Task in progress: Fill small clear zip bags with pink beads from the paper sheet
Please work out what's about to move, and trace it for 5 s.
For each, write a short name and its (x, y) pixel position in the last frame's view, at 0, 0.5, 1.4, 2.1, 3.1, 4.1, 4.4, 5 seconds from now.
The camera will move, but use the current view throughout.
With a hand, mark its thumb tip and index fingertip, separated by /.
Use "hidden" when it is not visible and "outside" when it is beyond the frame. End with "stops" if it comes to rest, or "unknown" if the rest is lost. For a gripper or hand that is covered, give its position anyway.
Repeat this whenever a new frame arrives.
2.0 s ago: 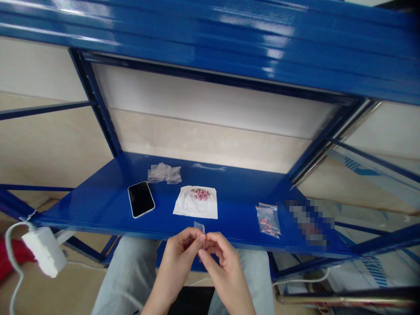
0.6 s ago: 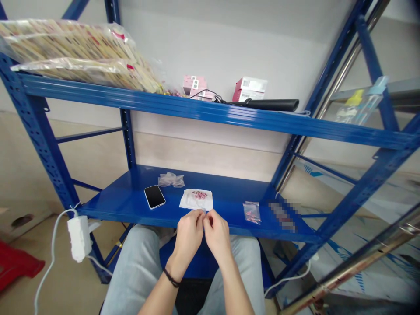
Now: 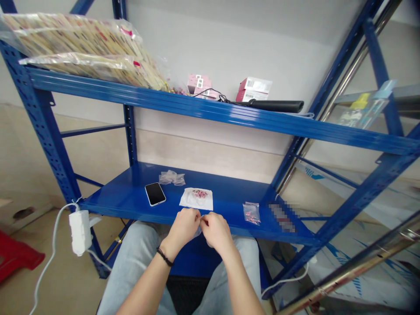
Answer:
small clear zip bag: (199, 227) (200, 228) (190, 233) (172, 169) hidden hidden hidden hidden
small clear zip bag: (251, 213) (251, 213) (251, 213) (251, 213) (251, 213) (251, 213) (250, 204) (196, 218)
left hand: (196, 216)/(200, 222) (205, 242)/(210, 256) (199, 226)/(194, 226) (174, 165)/(174, 167) (179, 183)/(180, 188) (204, 221)/(203, 223) (208, 223)/(208, 226) (204, 220)/(203, 225)
right hand: (204, 220)/(202, 226) (207, 232)/(205, 223) (204, 240)/(200, 238) (215, 180)/(215, 190) (206, 183)/(204, 186) (257, 201)/(256, 202) (256, 196)/(254, 197) (203, 227)/(200, 230)

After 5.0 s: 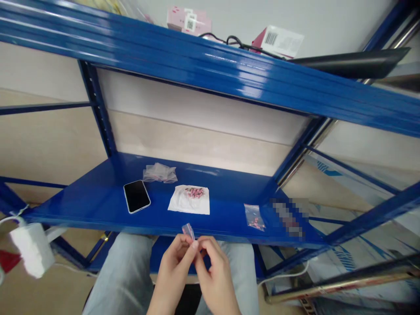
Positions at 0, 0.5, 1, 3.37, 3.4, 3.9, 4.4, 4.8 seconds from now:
small clear zip bag: (189, 234) (179, 248) (186, 259) (164, 166) (167, 166) hidden hidden hidden
left hand: (198, 242)/(198, 247) (181, 266)/(188, 266) (179, 258)/(178, 272) (168, 166)/(167, 167) (170, 164)/(169, 165) (167, 167)/(163, 159) (165, 193)/(169, 193) (190, 214)/(193, 208)
right hand: (198, 250)/(194, 254) (183, 270)/(181, 270) (192, 260)/(191, 266) (209, 180)/(209, 190) (205, 177)/(205, 187) (191, 187)/(192, 188) (250, 206)/(245, 197) (259, 204)/(254, 205)

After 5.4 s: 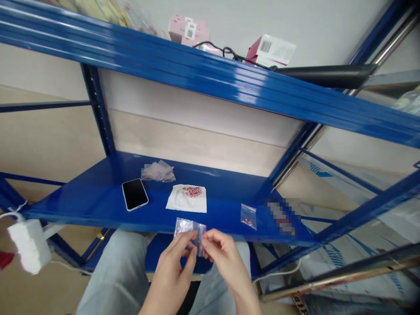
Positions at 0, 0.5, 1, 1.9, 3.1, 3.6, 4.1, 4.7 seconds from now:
small clear zip bag: (189, 235) (185, 235) (190, 231) (184, 247) (177, 239) (168, 227) hidden hidden
handful of pink beads: hidden hidden hidden hidden hidden (184, 248) (191, 190) hidden
left hand: (198, 250)/(201, 236) (186, 247)/(192, 238) (186, 243)/(192, 236) (178, 237)/(180, 248) (192, 236)/(185, 229) (175, 220)/(172, 216) unknown
right hand: (202, 238)/(200, 245) (185, 245)/(182, 258) (187, 243)/(185, 255) (191, 247)/(187, 250) (197, 243)/(188, 237) (191, 234)/(184, 235) (197, 178)/(197, 185) (209, 181)/(207, 183)

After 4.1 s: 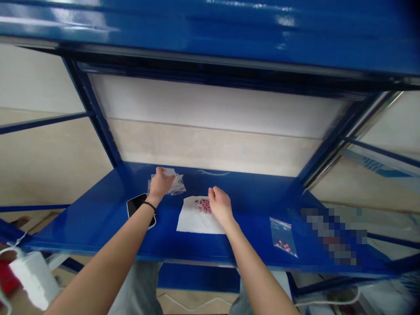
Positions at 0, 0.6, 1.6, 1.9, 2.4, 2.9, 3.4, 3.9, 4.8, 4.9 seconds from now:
small clear zip bag: (283, 237) (283, 237) (283, 237) (283, 237) (283, 237) (283, 237) (283, 237) (283, 237) (269, 232) (268, 238)
handful of pink beads: (283, 246) (283, 246) (283, 246) (283, 246) (283, 246) (283, 246) (283, 246) (283, 246) (267, 240) (264, 247)
right hand: (212, 189)/(212, 198) (227, 193)/(225, 195) (266, 224)/(269, 217) (265, 220)/(266, 212) (253, 212)/(249, 214) (236, 195)/(234, 196) (210, 196)/(207, 198) (207, 198)/(205, 201) (277, 226)/(274, 228) (276, 230)/(274, 235)

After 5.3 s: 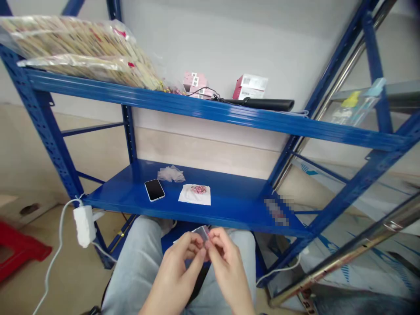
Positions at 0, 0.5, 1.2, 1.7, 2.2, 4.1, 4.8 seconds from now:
small clear zip bag: (201, 235) (198, 230) (204, 232) (193, 239) (189, 247) (170, 234) (169, 169)
handful of pink beads: hidden hidden hidden hidden hidden (186, 252) (200, 187)
left hand: (206, 251)/(208, 249) (195, 233)/(200, 226) (198, 240)/(201, 240) (192, 238)/(196, 244) (185, 237)/(190, 241) (175, 231)/(174, 229) (176, 170)/(171, 167)
right hand: (207, 241)/(206, 247) (198, 228)/(193, 233) (197, 239)/(193, 248) (195, 236)/(194, 247) (197, 245)/(188, 253) (190, 240)/(185, 243) (203, 175)/(204, 183)

